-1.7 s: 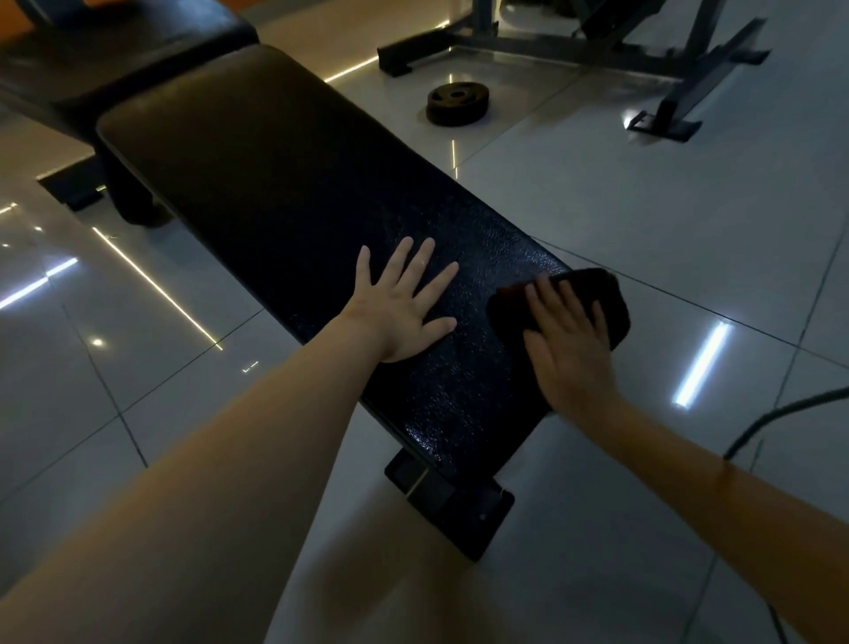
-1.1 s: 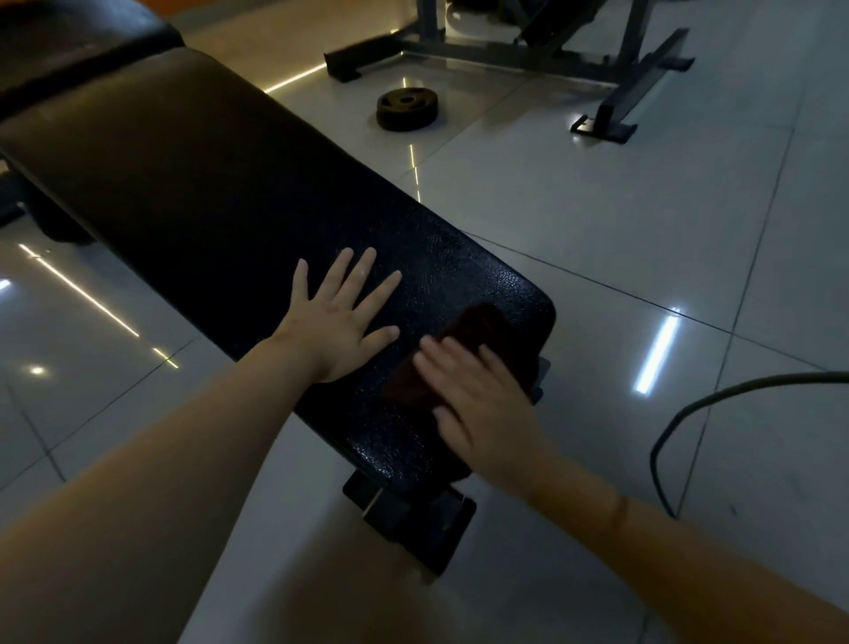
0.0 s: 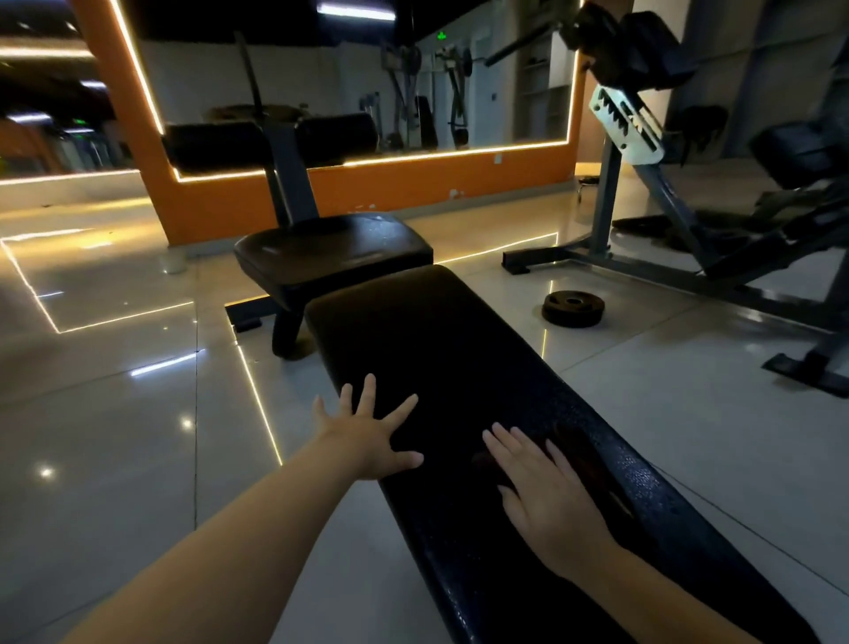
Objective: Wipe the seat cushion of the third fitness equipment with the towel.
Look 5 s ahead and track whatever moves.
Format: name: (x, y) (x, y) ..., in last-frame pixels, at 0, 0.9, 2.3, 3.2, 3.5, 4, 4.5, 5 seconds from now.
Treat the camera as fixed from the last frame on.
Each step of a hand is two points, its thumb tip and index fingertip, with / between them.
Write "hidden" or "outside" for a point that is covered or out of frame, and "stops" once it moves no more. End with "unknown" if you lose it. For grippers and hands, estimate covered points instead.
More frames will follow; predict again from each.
dark brown towel: (557, 481) (547, 327) hidden hidden hidden hidden outside outside
left hand: (419, 458)/(411, 392) (550, 258)/(549, 258) unknown
right hand: (499, 491)/(483, 441) (566, 237)/(538, 237) unknown

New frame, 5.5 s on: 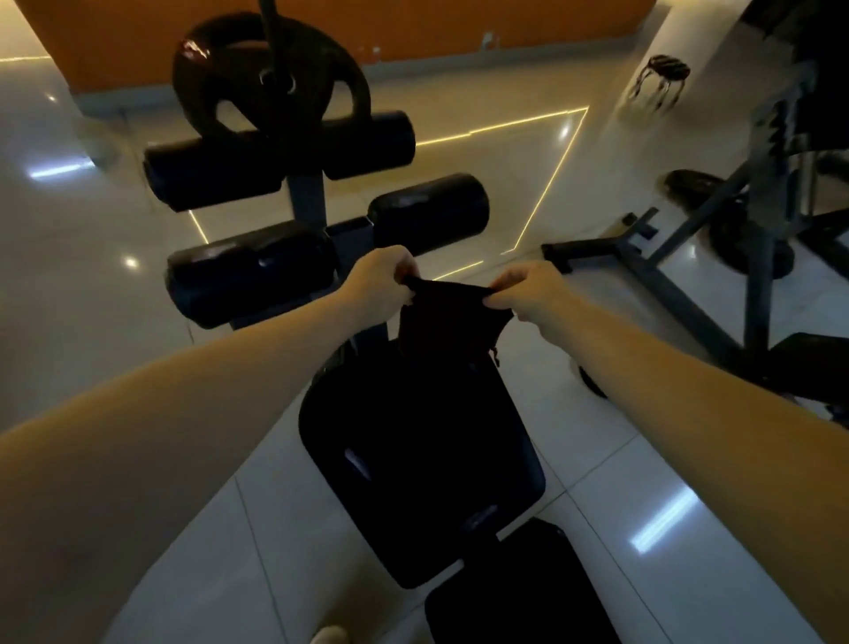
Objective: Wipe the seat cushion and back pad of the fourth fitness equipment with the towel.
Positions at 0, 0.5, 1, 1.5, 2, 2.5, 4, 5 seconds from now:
dark brown towel: (451, 323) (421, 399) (407, 402) (424, 384) (460, 346) (436, 355) (471, 388) (478, 391)
left hand: (410, 293)/(418, 283) (384, 390)/(398, 388) (366, 435)/(365, 371) (391, 430)/(390, 350) (384, 438)/(390, 351) (385, 439)/(392, 353) (426, 432)/(399, 355) (447, 442)/(421, 355)
right hand: (491, 305)/(493, 296) (442, 397)/(441, 395) (413, 401)/(420, 378) (404, 384)/(417, 357) (440, 334)/(462, 321) (423, 353)/(427, 329) (459, 389)/(458, 362) (469, 393)/(473, 366)

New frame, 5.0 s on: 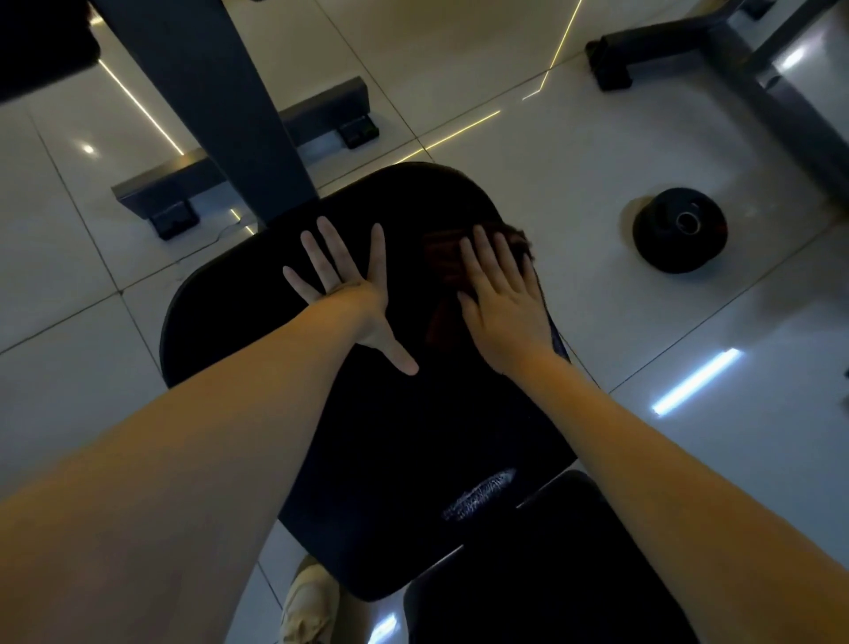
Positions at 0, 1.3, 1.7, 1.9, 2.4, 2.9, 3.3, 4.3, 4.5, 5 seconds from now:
dark brown towel: (478, 285) (534, 377) (441, 209) (468, 257) (503, 362) (460, 276) (533, 395) (538, 436) (546, 370) (495, 471)
left hand: (421, 380)/(370, 227) (424, 378)/(370, 225) (419, 377)/(369, 228) (421, 378)/(374, 225) (427, 416)/(389, 280) (429, 412)/(393, 278) (430, 414)/(395, 278) (421, 432)/(405, 286) (421, 467)/(435, 325) (412, 489)/(442, 343)
right hand: (461, 289)/(468, 240) (514, 380)/(524, 333) (414, 203)/(425, 156) (440, 260)/(446, 211) (454, 370)/(484, 313) (431, 277)/(438, 229) (502, 391)/(521, 343) (507, 422)/(540, 384) (531, 357)/(562, 322) (452, 464)/(489, 424)

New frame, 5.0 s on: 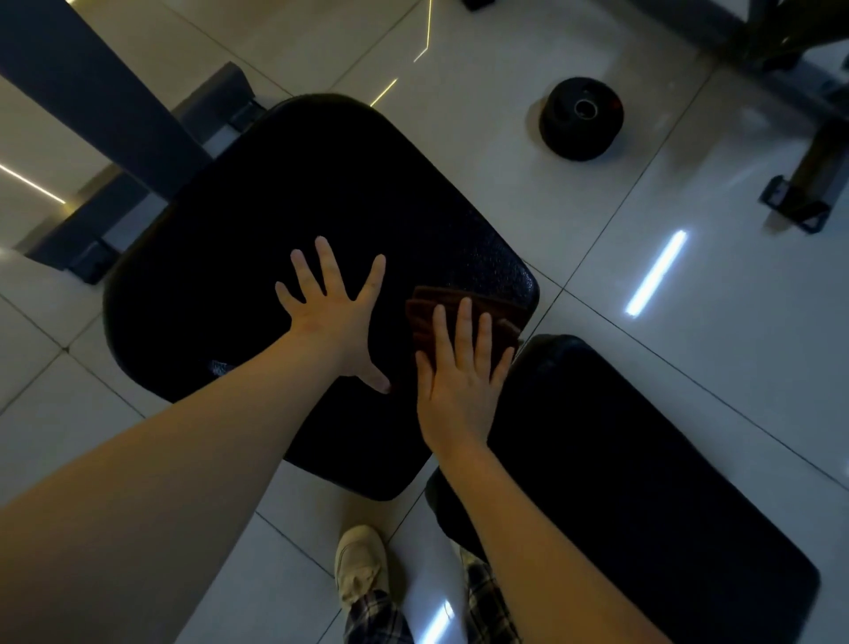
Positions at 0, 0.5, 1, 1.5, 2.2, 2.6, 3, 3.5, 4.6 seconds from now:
dark brown towel: (460, 345) (478, 301) (489, 299) (478, 292) (428, 363) (497, 275) (427, 383) (490, 285) (477, 305)
left hand: (393, 388)/(375, 252) (384, 398)/(376, 262) (388, 397)/(379, 258) (387, 396)/(379, 255) (385, 395)/(380, 256) (384, 397)/(379, 257) (378, 389)/(380, 257) (378, 410)/(378, 272) (331, 432)/(353, 304)
right hand: (420, 352)/(443, 309) (450, 303)/(455, 253) (459, 304)/(468, 259) (464, 307)/(452, 266) (407, 403)/(394, 357) (477, 276)/(490, 233) (389, 418)/(390, 369) (464, 287)/(480, 243) (441, 312)/(461, 267)

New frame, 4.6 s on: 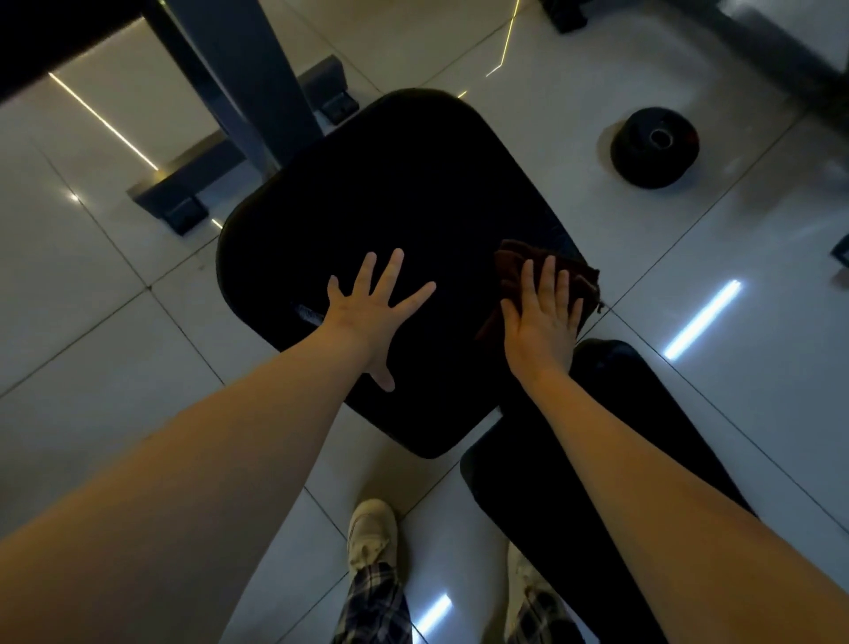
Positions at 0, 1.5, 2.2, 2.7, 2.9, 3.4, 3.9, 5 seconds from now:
dark brown towel: (541, 297) (342, 316) (351, 318) (370, 331) (394, 356) (315, 304) (366, 343) (334, 331)
left hand: (390, 388)/(428, 278) (388, 416)/(263, 350) (387, 411)/(270, 348) (376, 410)/(265, 335) (314, 388)/(253, 288) (211, 338)/(240, 264) (222, 335)/(245, 262) (234, 337)/(245, 263)
right hand: (506, 299)/(531, 261) (314, 350)/(287, 314) (326, 357)/(298, 325) (345, 372)/(318, 331) (383, 394)/(352, 359) (272, 322)/(256, 278) (349, 376)/(332, 335) (310, 353)/(291, 306)

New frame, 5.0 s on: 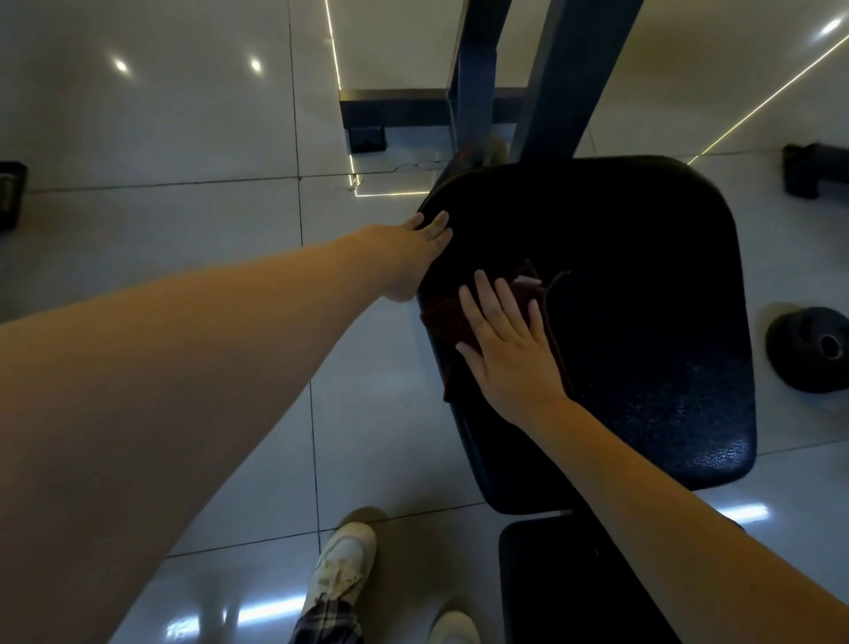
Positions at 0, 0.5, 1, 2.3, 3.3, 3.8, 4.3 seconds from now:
dark brown towel: (491, 335) (509, 337) (560, 301) (465, 315) (501, 401) (494, 302) (510, 427)
left hand: (397, 279)/(448, 221) (435, 336)/(481, 316) (484, 271)/(491, 273) (425, 269)/(443, 223) (443, 309)/(440, 226) (437, 311)/(440, 244) (450, 344)/(443, 236)
right hand: (458, 340)/(465, 286) (458, 418)/(480, 383) (613, 268)/(617, 269) (444, 360)/(482, 306) (497, 439)/(487, 384) (466, 313)/(465, 259) (506, 467)/(489, 414)

